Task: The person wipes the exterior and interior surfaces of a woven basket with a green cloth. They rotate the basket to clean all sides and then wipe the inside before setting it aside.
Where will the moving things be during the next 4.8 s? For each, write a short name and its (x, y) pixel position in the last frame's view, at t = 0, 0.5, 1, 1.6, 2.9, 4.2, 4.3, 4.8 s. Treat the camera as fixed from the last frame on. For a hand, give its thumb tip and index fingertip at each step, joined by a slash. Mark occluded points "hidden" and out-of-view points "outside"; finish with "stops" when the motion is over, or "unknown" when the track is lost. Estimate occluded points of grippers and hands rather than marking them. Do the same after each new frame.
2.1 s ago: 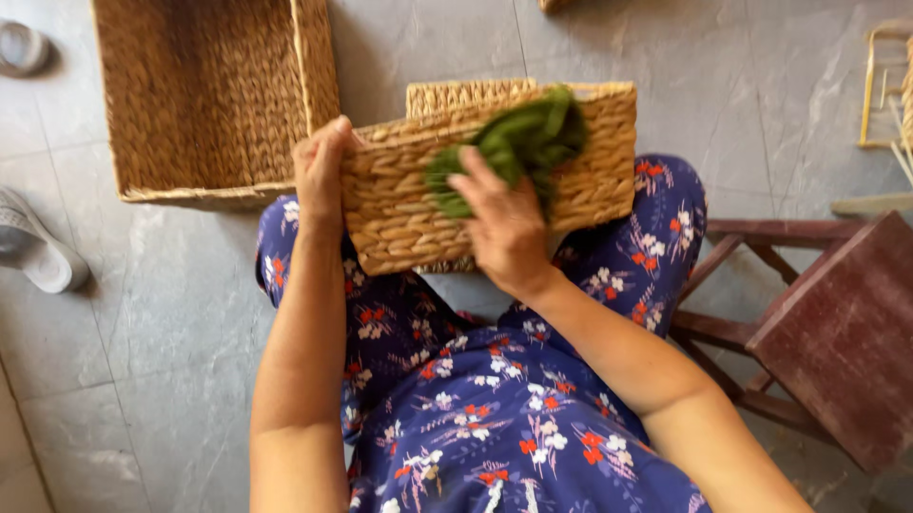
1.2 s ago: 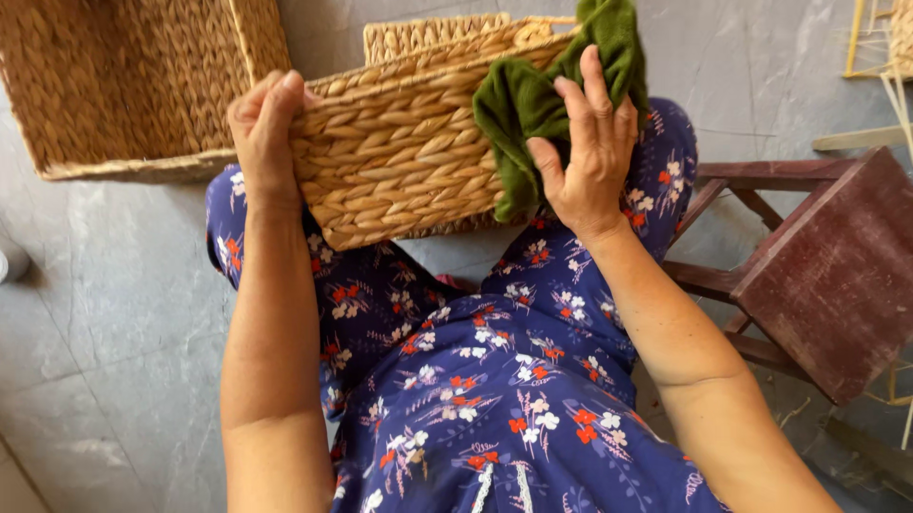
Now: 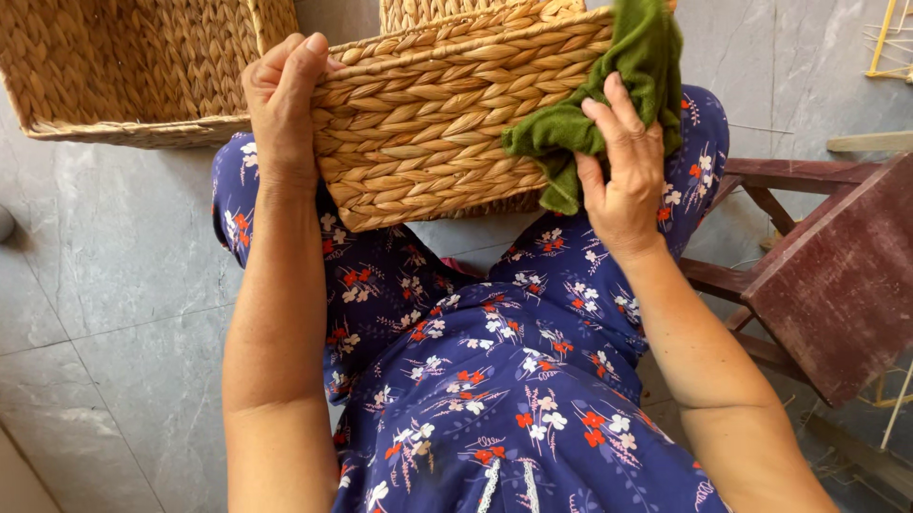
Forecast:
woven rectangular basket: (482, 114) (484, 101) (500, 106) (496, 92) (500, 105) (502, 111) (495, 109) (494, 105)
green cloth: (606, 107) (395, 110) (623, 92) (414, 103) (453, 171) (620, 116) (582, 115) (460, 167)
left hand: (314, 42)/(320, 82) (280, 21)/(315, 70) (320, 30)/(347, 67) (277, 7)/(314, 57) (318, 25)/(340, 62) (321, 30)/(342, 59) (316, 24)/(328, 67) (317, 27)/(335, 48)
right hand: (578, 140)/(589, 97) (363, 195)/(318, 146) (626, 101)/(619, 45) (380, 175)/(343, 121) (487, 190)/(487, 138) (621, 140)/(608, 111) (582, 162)/(567, 130) (445, 199)/(413, 194)

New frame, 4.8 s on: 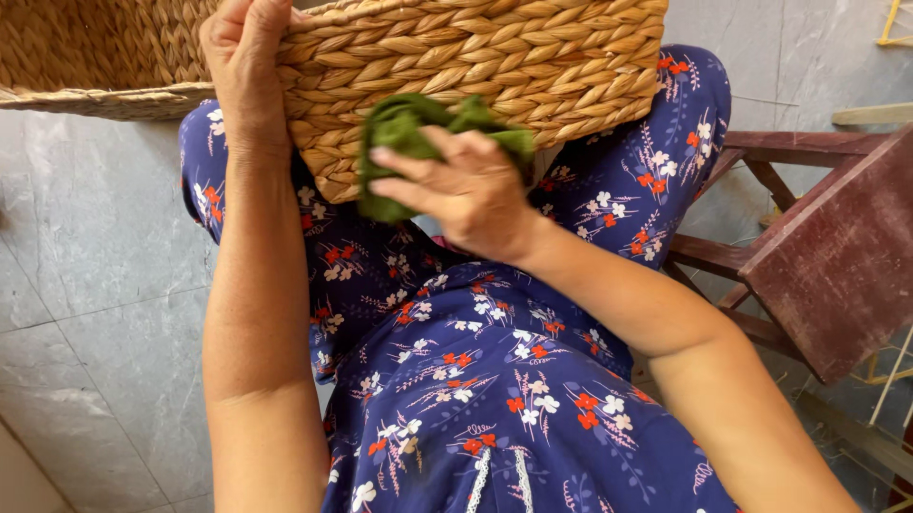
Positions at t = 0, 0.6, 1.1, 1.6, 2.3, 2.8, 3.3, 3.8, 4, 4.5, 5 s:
woven rectangular basket: (471, 83) (475, 70) (465, 76) (443, 70) (446, 65) (453, 56) (452, 64) (449, 61) (448, 66) (423, 65) (420, 55)
green cloth: (435, 150) (448, 108) (525, 58) (424, 91) outside (377, 82) (542, 16) (392, 86) (502, 50) (546, 11) (552, 11)
left hand: outside/(295, 20) outside/(299, 18) outside/(286, 31) outside/(255, 28) outside/(272, 35) outside/(262, 35) outside/(273, 37) outside/(263, 45) outside/(267, 50) outside/(274, 38) outside
right hand: (421, 184)/(386, 179) (422, 121)/(383, 94) (542, 66)/(506, 30) (374, 97)/(342, 63) (549, 23)/outside (352, 169)/(317, 117) (482, 91)/(482, 42) (373, 168)/(344, 125) (495, 93)/(483, 50) (517, 41)/outside outside

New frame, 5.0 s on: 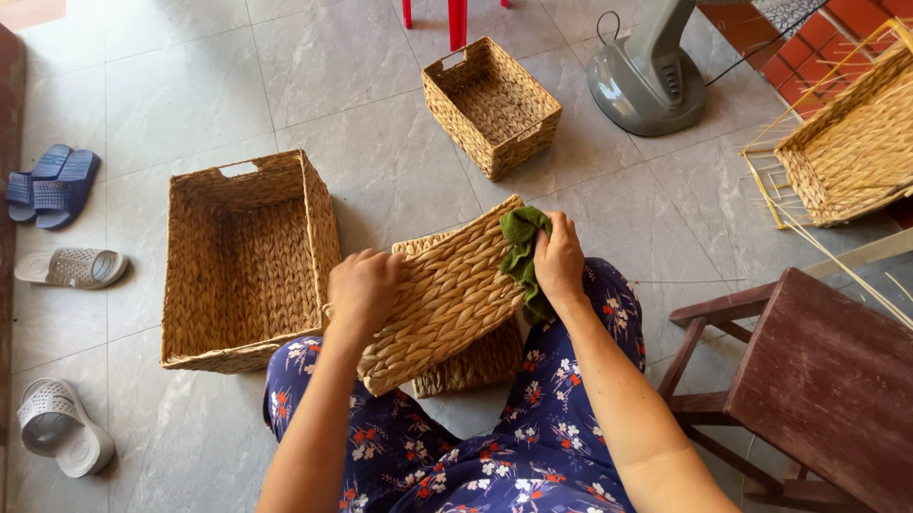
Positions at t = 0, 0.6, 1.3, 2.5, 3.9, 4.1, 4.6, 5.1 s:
woven rectangular basket: (442, 296) (441, 300) (454, 283) (465, 318) (467, 322) (472, 320) (452, 316) (421, 321)
green cloth: (525, 256) (570, 246) (593, 251) (432, 342) (528, 329) (538, 318) (387, 358) (500, 301)
left hand: (400, 253)/(388, 268) (483, 210)/(479, 222) (331, 269)/(344, 293) (352, 292)/(359, 319) (350, 291)/(357, 319) (354, 289)/(362, 316) (316, 302)/(337, 319) (309, 305)/(317, 339)
right hand: (540, 229)/(545, 211) (597, 225)/(592, 209) (612, 233)/(596, 219) (429, 410)/(380, 377) (552, 376)/(508, 344) (561, 352)/(529, 322) (370, 419)/(345, 397) (479, 345)/(475, 311)

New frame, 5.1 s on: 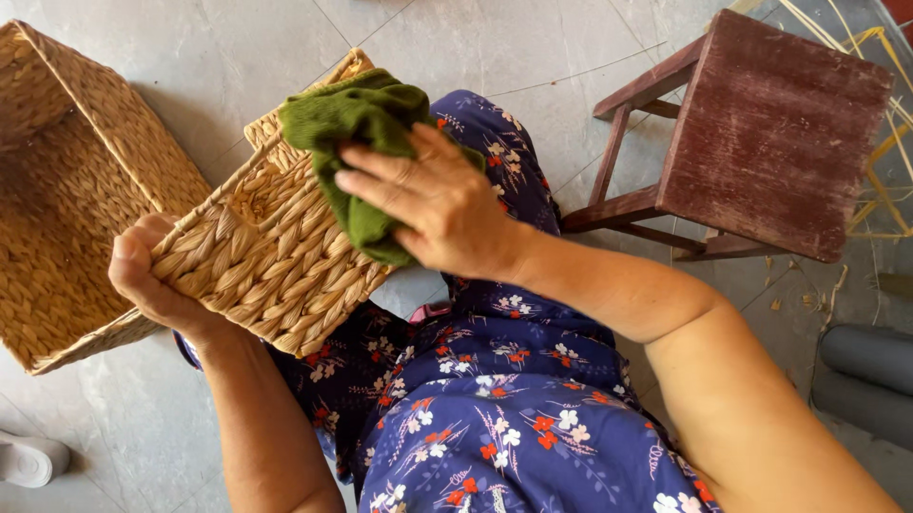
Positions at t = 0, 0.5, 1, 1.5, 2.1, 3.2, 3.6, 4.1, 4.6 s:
woven rectangular basket: (297, 211) (331, 198) (330, 212) (347, 197) (343, 198) (339, 193) stops
green cloth: (371, 157) (248, 267) (403, 148) (281, 262) (386, 174) (303, 259) (394, 169) (323, 242) (402, 162)
left hand: (126, 248)/(172, 280) (111, 256)/(159, 227) (153, 237)/(204, 257) (154, 226)/(203, 250) (165, 224)/(213, 246) (160, 214)/(208, 237) (172, 210)/(222, 235) (165, 212)/(215, 233) (171, 213)/(223, 238)
right hand: (369, 218)/(339, 183) (265, 329)/(218, 324) (423, 190)/(366, 159) (308, 343)/(244, 340) (405, 260)/(343, 243) (321, 334)/(249, 327) (415, 216)/(365, 199) (347, 331)/(272, 312) (422, 197)/(366, 180)

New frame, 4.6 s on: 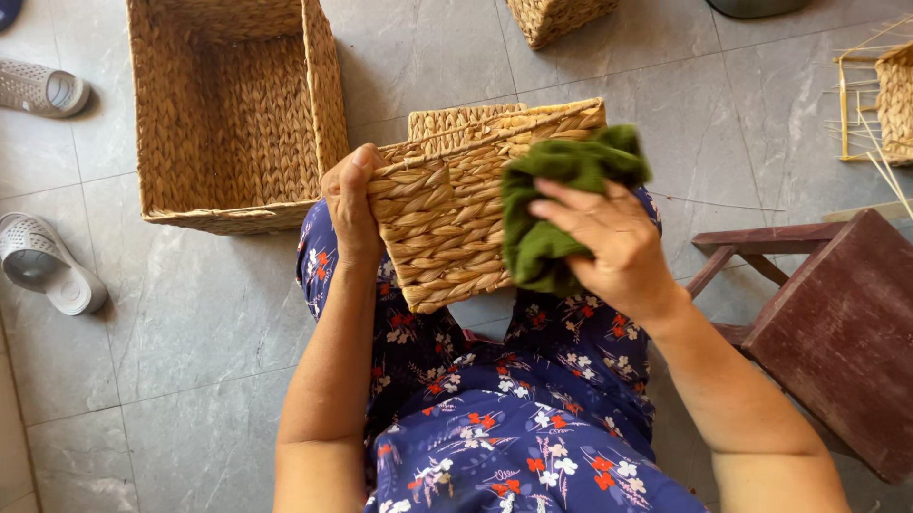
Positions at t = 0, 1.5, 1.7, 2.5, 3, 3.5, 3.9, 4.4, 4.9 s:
green cloth: (566, 204) (499, 190) (577, 179) (570, 195) (459, 223) (539, 211) (545, 197) (533, 202) (610, 193)
left hand: (359, 154)/(377, 192) (358, 148)/(373, 182) (359, 151)/(373, 189) (361, 152)/(379, 185) (350, 152)/(373, 177) (354, 154)/(376, 188) (347, 154)/(369, 192) (353, 146)/(376, 176) (566, 108)/(554, 90)
right hand: (561, 239)/(534, 204) (477, 249)/(445, 211) (572, 205)/(541, 183) (574, 231)/(540, 204) (425, 309)/(388, 269) (544, 244)/(510, 228) (491, 273)/(476, 221) (498, 251)/(477, 222) (625, 170)/(631, 145)

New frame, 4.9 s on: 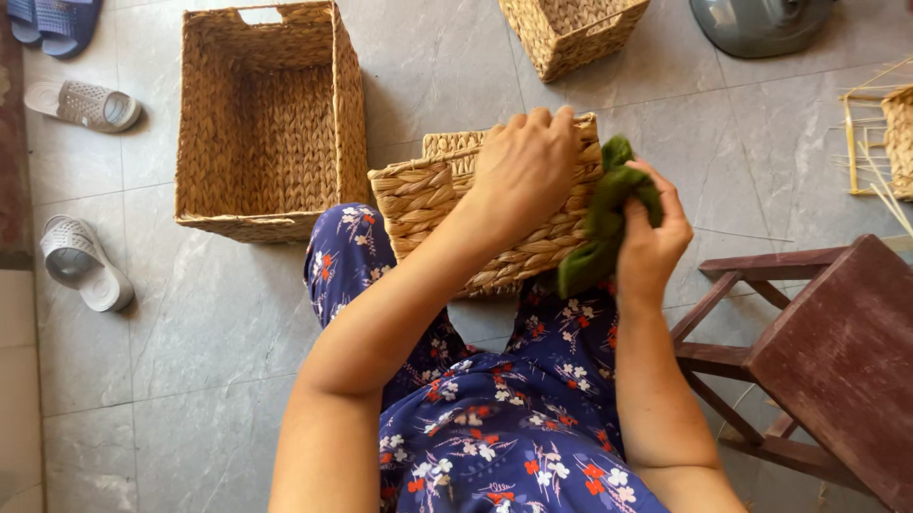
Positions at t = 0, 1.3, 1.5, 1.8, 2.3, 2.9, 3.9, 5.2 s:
woven rectangular basket: (489, 211) (507, 220) (519, 227) stops
green cloth: (611, 214) (570, 201) (531, 220) (432, 226) (599, 205) (441, 211) (425, 238) (522, 233)
left hand: (569, 133)/(559, 118) (404, 149)/(403, 185) (410, 153)/(414, 184) (406, 163)/(399, 191) (413, 165)/(403, 194) (401, 166)/(396, 187) (402, 165)/(388, 192) (403, 166)/(390, 194)
right hand: (625, 193)/(631, 169) (544, 214)/(545, 181) (500, 241)/(491, 203) (407, 264)/(379, 223) (594, 213)/(593, 163) (427, 258)/(403, 215) (408, 301)/(373, 273) (534, 276)/(485, 252)

